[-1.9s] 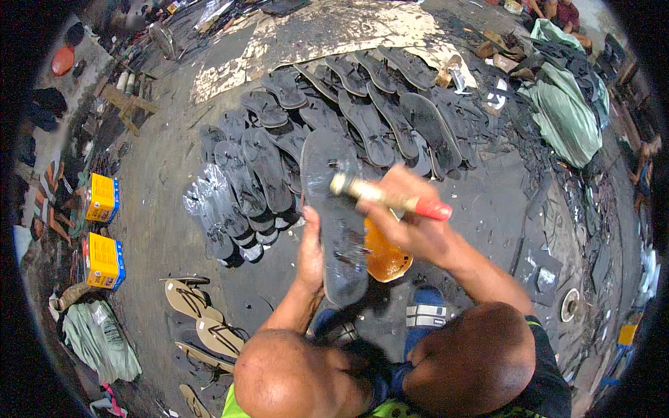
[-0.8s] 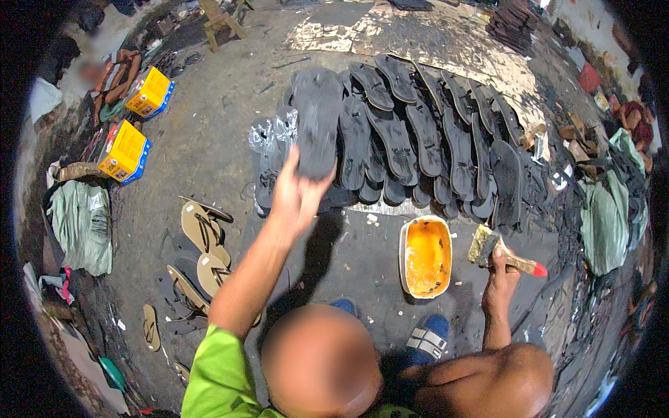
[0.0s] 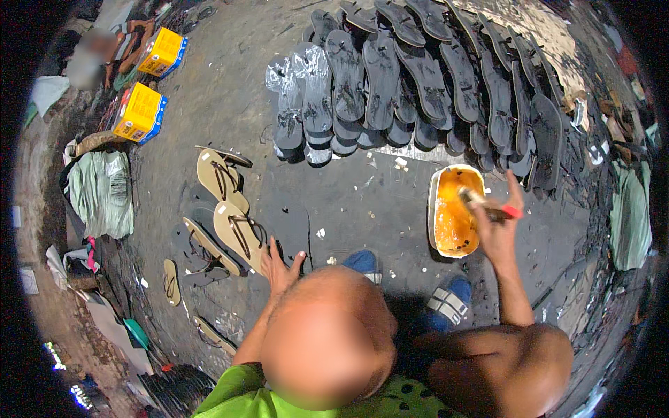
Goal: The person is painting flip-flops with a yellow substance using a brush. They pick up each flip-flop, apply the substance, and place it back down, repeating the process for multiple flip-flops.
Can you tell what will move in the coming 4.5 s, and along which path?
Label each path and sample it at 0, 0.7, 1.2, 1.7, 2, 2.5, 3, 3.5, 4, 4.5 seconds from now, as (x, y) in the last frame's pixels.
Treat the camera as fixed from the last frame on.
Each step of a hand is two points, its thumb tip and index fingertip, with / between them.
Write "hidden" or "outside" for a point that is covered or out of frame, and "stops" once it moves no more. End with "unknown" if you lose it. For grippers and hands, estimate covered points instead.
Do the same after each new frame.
paintbrush with red-tipped handle: (489, 206) (506, 250) (499, 258) (494, 259) (537, 208) (535, 182) (518, 235) (593, 164) (582, 185) (487, 231)
tan flip-flop with black sole: (290, 234) (358, 229) (371, 241) (350, 165) (440, 85) (484, 110) (478, 105) (510, 158) (510, 174) (453, 151)
left hand: (301, 252)/(273, 238) (344, 251)/(328, 234) (365, 272)/(356, 250) (343, 196)/(348, 185) (418, 82)/(444, 88) (454, 123)/(474, 120) (438, 123)/(464, 117) (476, 173)/(481, 158) (464, 151)/(491, 164) (418, 124)/(461, 141)
right hand: (480, 208)/(495, 186) (493, 252)/(498, 250) (483, 257)/(489, 254) (484, 262)/(488, 258) (515, 200)/(508, 190) (510, 178)/(510, 168) (487, 222)/(492, 208) (560, 137)/(560, 133) (551, 172)/(561, 156) (462, 228)/(466, 207)

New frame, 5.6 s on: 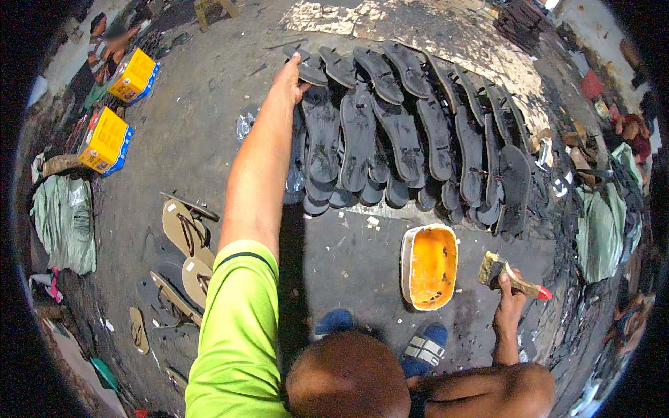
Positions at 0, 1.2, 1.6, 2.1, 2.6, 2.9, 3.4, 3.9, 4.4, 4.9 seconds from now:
paintbrush with red-tipped handle: (514, 281) (476, 302) (462, 314) (483, 275) (490, 273) (491, 281) (542, 292) (540, 262) (507, 262) (521, 289)
tan flip-flop with black sole: (305, 66) (324, 74) stops
tan flip-flop with black sole: (185, 228) (330, 283) (340, 276) (438, 195) (452, 210) (457, 207) (452, 224) (450, 263) (453, 248) (462, 181)
left hand: (297, 53)/(306, 60) (302, 310)/(292, 281) (346, 293)/(335, 268) (431, 202)/(439, 187) (434, 210)/(448, 187) (442, 231)/(447, 188) (446, 245)/(446, 215) (447, 254)/(453, 247) (442, 230)/(456, 228) (473, 150)/(472, 172)
right hand: (503, 276)/(503, 271) (452, 300)/(455, 296) (452, 317)/(458, 315) (471, 274)/(460, 258) (461, 282)/(466, 273) (467, 280)/(468, 267) (517, 273)/(525, 263) (520, 246)/(522, 237) (480, 269)/(484, 257) (509, 283)/(509, 273)

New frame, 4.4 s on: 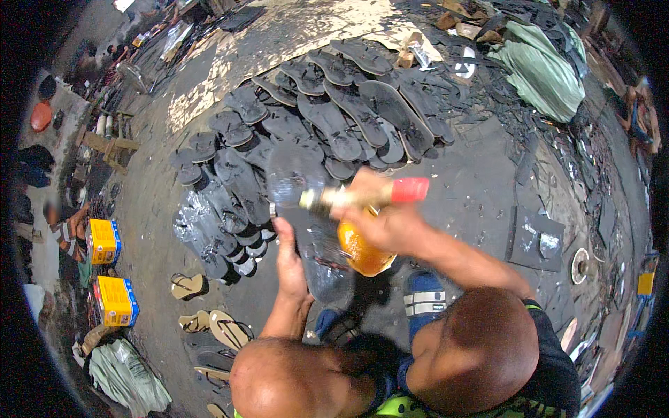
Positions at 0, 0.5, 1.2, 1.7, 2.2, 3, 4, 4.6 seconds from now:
paintbrush with red-tipped handle: (364, 195) (440, 196) (454, 201) (402, 203) (384, 226) (413, 250) (387, 208) (366, 253)
tan flip-flop with black sole: (309, 222) (296, 163) (358, 104) stops
tan flip-flop with black sole: (187, 285) (187, 285) (187, 285) (187, 285) (189, 288) (256, 269) (259, 194) (251, 200)
left hand: (272, 221)/(309, 203) (278, 137)/(307, 146) (313, 136)/(309, 135) (198, 293)/(196, 296) (200, 281)/(192, 290) (280, 284)/(267, 272) (248, 217)/(287, 186) (228, 208)/(267, 176)
right hand: (333, 223)/(332, 211) (416, 202)/(412, 193) (436, 204)/(434, 197) (376, 223)/(375, 191) (372, 237)/(372, 223) (407, 259)/(415, 248) (339, 217)/(338, 210) (343, 277)/(335, 263)

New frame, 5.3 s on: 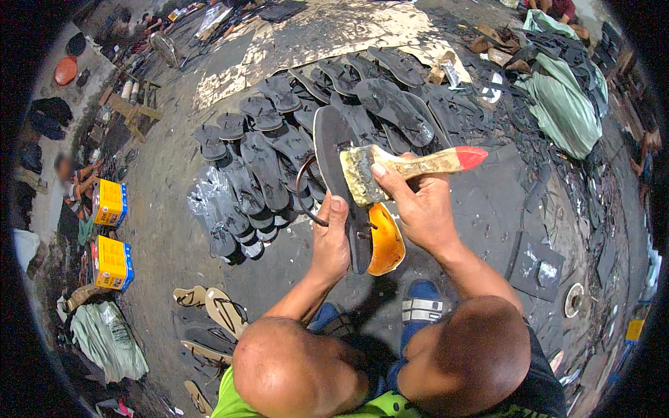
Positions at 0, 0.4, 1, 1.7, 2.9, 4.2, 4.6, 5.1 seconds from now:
paintbrush with red-tipped handle: (412, 167) (400, 181) (427, 202) (439, 213) (424, 250) (394, 237) (421, 174) (405, 170)
tan flip-flop with black sole: (341, 188) (349, 200) (306, 181) (336, 127) (336, 127) (336, 127) hidden hidden
tan flip-flop with black sole: (226, 312) (226, 312) (226, 312) (226, 312) (296, 274) (281, 164) (344, 177) (338, 180)
left hand: (332, 195)/(356, 185) (326, 198)/(361, 194) (292, 169)/(328, 166) (318, 199)/(322, 200) (317, 290)/(294, 276) (256, 180)/(295, 152) (319, 193)/(344, 180) (326, 193)/(350, 182)
right hand: (377, 165)/(374, 166) (377, 181)/(375, 167) (406, 207)/(403, 198) (420, 219)/(420, 210) (416, 259)/(422, 254) (360, 245)/(358, 232) (375, 163)/(380, 156) (377, 165)/(379, 161)

